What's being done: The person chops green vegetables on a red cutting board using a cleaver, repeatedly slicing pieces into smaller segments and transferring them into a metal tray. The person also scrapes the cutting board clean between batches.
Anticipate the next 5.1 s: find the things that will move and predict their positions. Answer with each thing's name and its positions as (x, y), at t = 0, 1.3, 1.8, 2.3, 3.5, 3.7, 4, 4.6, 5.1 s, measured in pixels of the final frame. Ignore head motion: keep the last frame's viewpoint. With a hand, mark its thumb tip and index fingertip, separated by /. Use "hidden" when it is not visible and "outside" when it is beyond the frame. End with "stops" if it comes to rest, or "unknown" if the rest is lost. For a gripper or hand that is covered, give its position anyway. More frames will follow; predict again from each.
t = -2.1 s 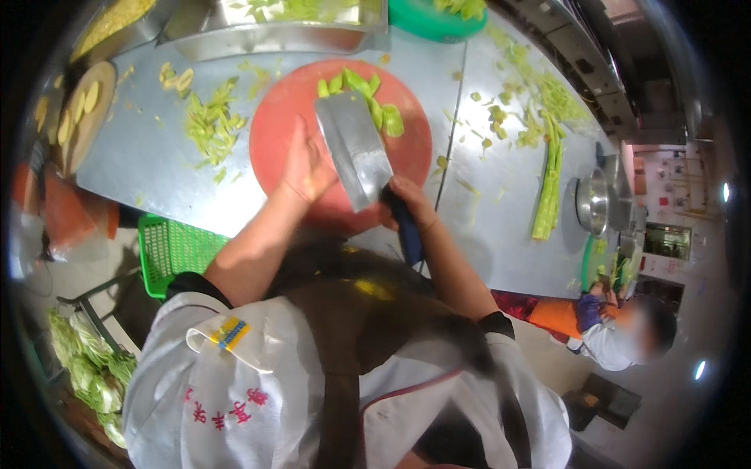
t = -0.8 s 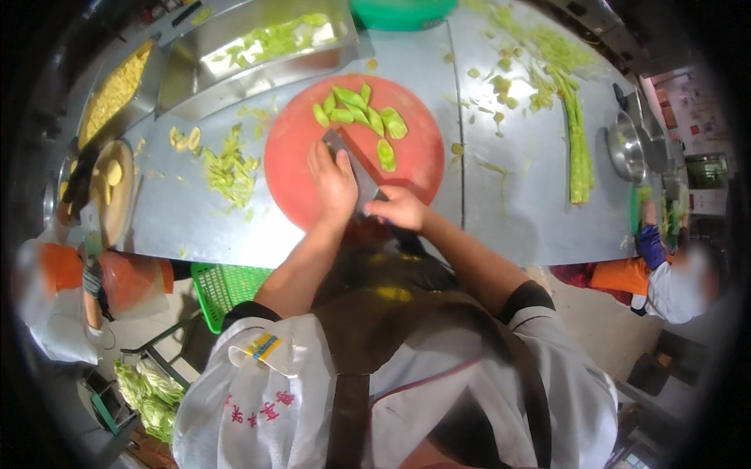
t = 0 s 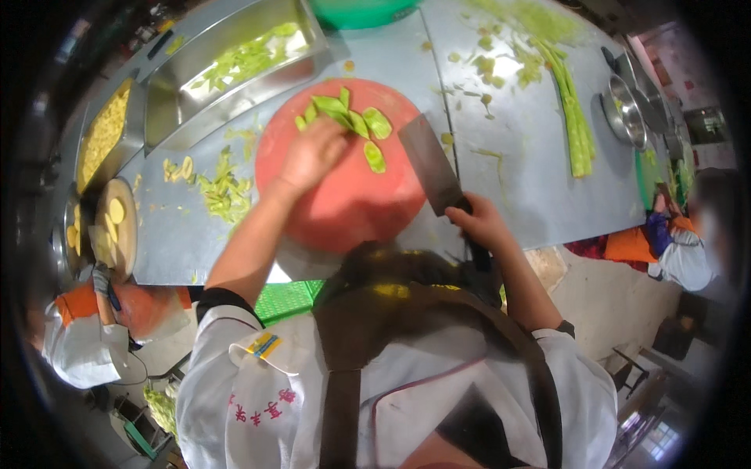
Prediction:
steel cleaver with dark handle: (433, 166) (361, 175) stops
green celtuce chunk: (374, 156) (349, 176) (348, 177) (349, 178) (347, 181) stops
left hand: (341, 141)/(343, 128) (339, 182)/(338, 170) (341, 181)/(338, 172) (341, 183)/(337, 174) (343, 185)/(339, 178) (341, 185)/(338, 176) stops
right hand: (447, 211)/(450, 210) (393, 204)/(402, 192) (386, 205)/(396, 198) (388, 208)/(398, 198) stops

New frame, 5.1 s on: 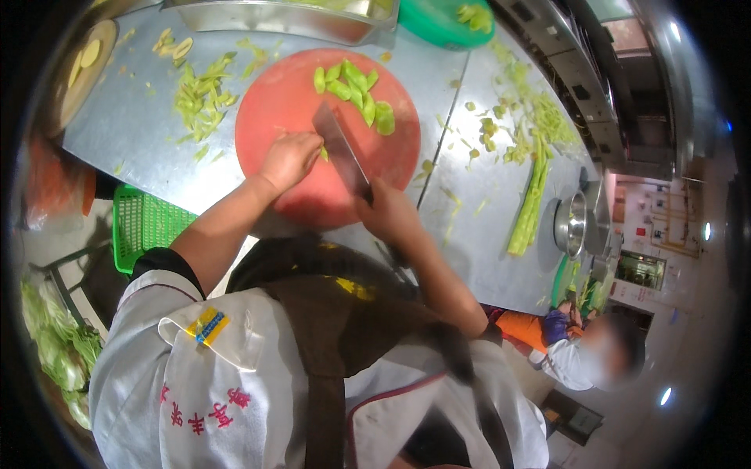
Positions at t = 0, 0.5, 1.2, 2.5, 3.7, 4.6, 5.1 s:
green celtuce chunk: (319, 80) (319, 80) (319, 80) (326, 154) stops
right hand: (357, 198)/(370, 196) (353, 193)/(365, 192) (352, 186)/(361, 182) (353, 197)/(367, 193) (345, 199)/(359, 197) (351, 203)/(367, 200) (350, 199)/(366, 197)

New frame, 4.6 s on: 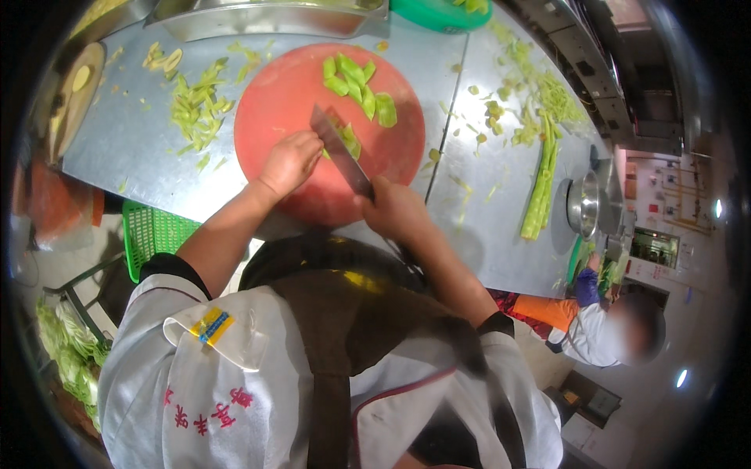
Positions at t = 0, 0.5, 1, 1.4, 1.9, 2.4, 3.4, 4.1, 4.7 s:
steel cleaver with dark handle: (343, 154) (341, 150) (334, 143) (361, 147) (346, 159) (353, 159) (339, 153) stops
green celtuce chunk: (329, 67) (329, 67) (329, 67) (329, 67) (334, 68) (303, 83) (326, 152) stops
left hand: (317, 151)/(320, 146) (318, 151)/(320, 147) (317, 154)/(319, 149) (318, 96)/(318, 85) (332, 74)/(346, 63) (298, 89)/(304, 78) (312, 154)/(318, 143) stops
right hand: (358, 199)/(374, 195) (357, 195)/(373, 192) (345, 186)/(362, 185) (372, 197)/(382, 194) (363, 205)/(369, 198) (364, 209)/(375, 196) (360, 200)/(375, 195) (357, 203)/(373, 197) (350, 197)/(365, 190)

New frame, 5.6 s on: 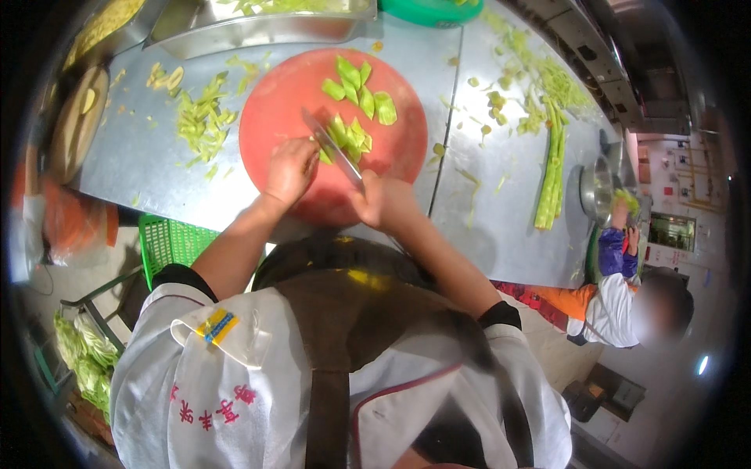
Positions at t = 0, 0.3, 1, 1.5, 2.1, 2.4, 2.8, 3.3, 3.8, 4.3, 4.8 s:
steel cleaver with dark handle: (334, 149) (334, 155) (337, 155) (347, 127) (348, 160) (352, 151) (345, 153) (345, 157) (345, 157) stops
green celtuce chunk: (333, 89) (333, 89) (333, 89) (333, 90) (333, 90) (306, 120) (326, 151) (335, 158) stops
left hand: (315, 155)/(316, 149) (316, 154)/(316, 149) (314, 153)/(314, 148) (315, 146)/(317, 141) (324, 97)/(332, 83) (313, 128)/(300, 119) (316, 148)/(315, 139) (319, 165)/(327, 154) stops
right hand: (353, 195)/(368, 187) (353, 197)/(367, 189) (357, 197)/(372, 190) (360, 176)/(374, 174) (363, 203)/(374, 198) (362, 196)/(378, 193) (361, 195)/(375, 190) (369, 204)/(382, 198) (365, 203)/(378, 198) stops

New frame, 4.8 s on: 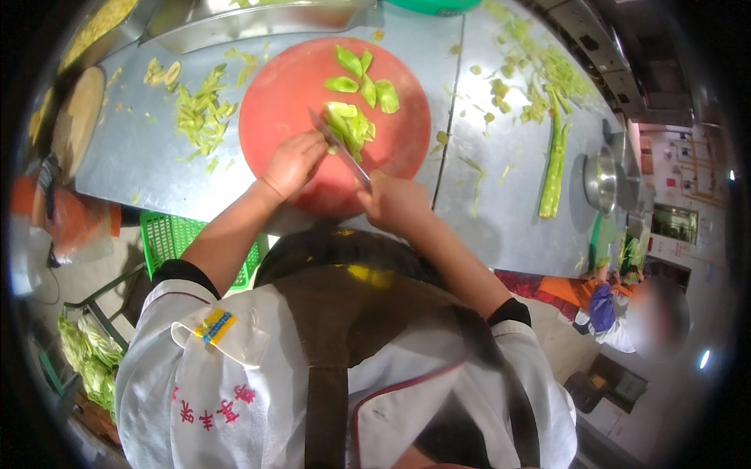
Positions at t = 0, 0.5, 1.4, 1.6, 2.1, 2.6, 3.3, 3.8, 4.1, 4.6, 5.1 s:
steel cleaver with dark handle: (341, 149) (336, 144) (343, 147) (335, 144) (381, 131) (347, 160) (341, 143) (338, 141) (338, 143) (334, 143) (330, 140)
green celtuce chunk: (341, 84) (341, 84) (341, 84) (341, 84) (341, 84) (336, 80) (329, 146) (329, 147) (327, 146) (321, 150) (318, 147)
left hand: (318, 155)/(326, 145) (318, 155)/(325, 144) (318, 152)/(322, 146) (317, 151)/(321, 145) (307, 110)/(314, 100) (327, 87)/(335, 73) (315, 144)/(313, 133) (315, 144)/(314, 133) (315, 143)/(314, 132) (317, 147)/(314, 133) (311, 144)/(310, 133)
right hand: (364, 195)/(378, 190) (356, 189)/(371, 183) (365, 194)/(381, 187) (356, 189)/(372, 182) (394, 184)/(405, 178) (368, 201)/(379, 195) (362, 185)/(374, 179) (357, 186)/(367, 175) stops

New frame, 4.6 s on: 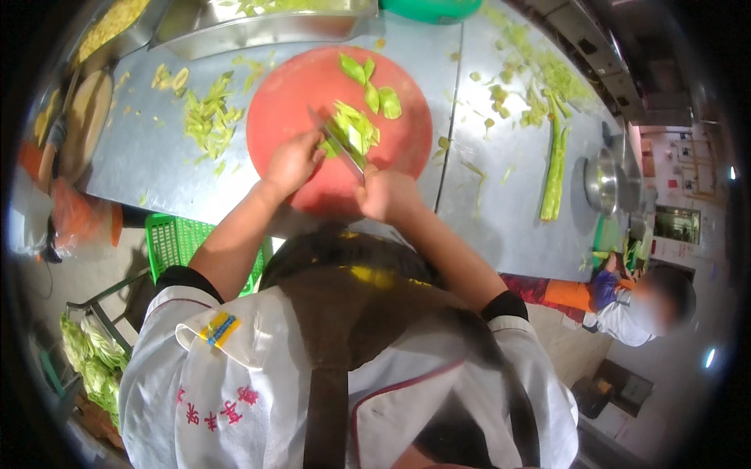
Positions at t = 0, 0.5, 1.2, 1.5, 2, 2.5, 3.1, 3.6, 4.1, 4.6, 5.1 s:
steel cleaver with dark handle: (339, 145) (335, 143) (337, 143) (339, 147) (338, 146) (341, 149) (345, 144) (339, 142) (346, 144) (330, 131) (382, 116)
left hand: (322, 150)/(320, 136) (317, 147)/(315, 136) (320, 148)/(319, 140) (321, 150)/(319, 141) (321, 151)/(320, 141) (320, 151)/(320, 144) (321, 146)/(321, 140) (321, 147)/(322, 142) (320, 147)/(321, 143) (320, 147)/(321, 142) (311, 132)/(314, 123)
right hand: (360, 187)/(371, 180) (360, 189)/(371, 182) (357, 185)/(369, 176) (360, 193)/(374, 185) (361, 193)/(375, 185) (361, 195)/(378, 188) (362, 188)/(378, 182) (356, 183)/(371, 176) (368, 188)/(384, 181) (348, 172)/(362, 166) (387, 167)/(391, 160)

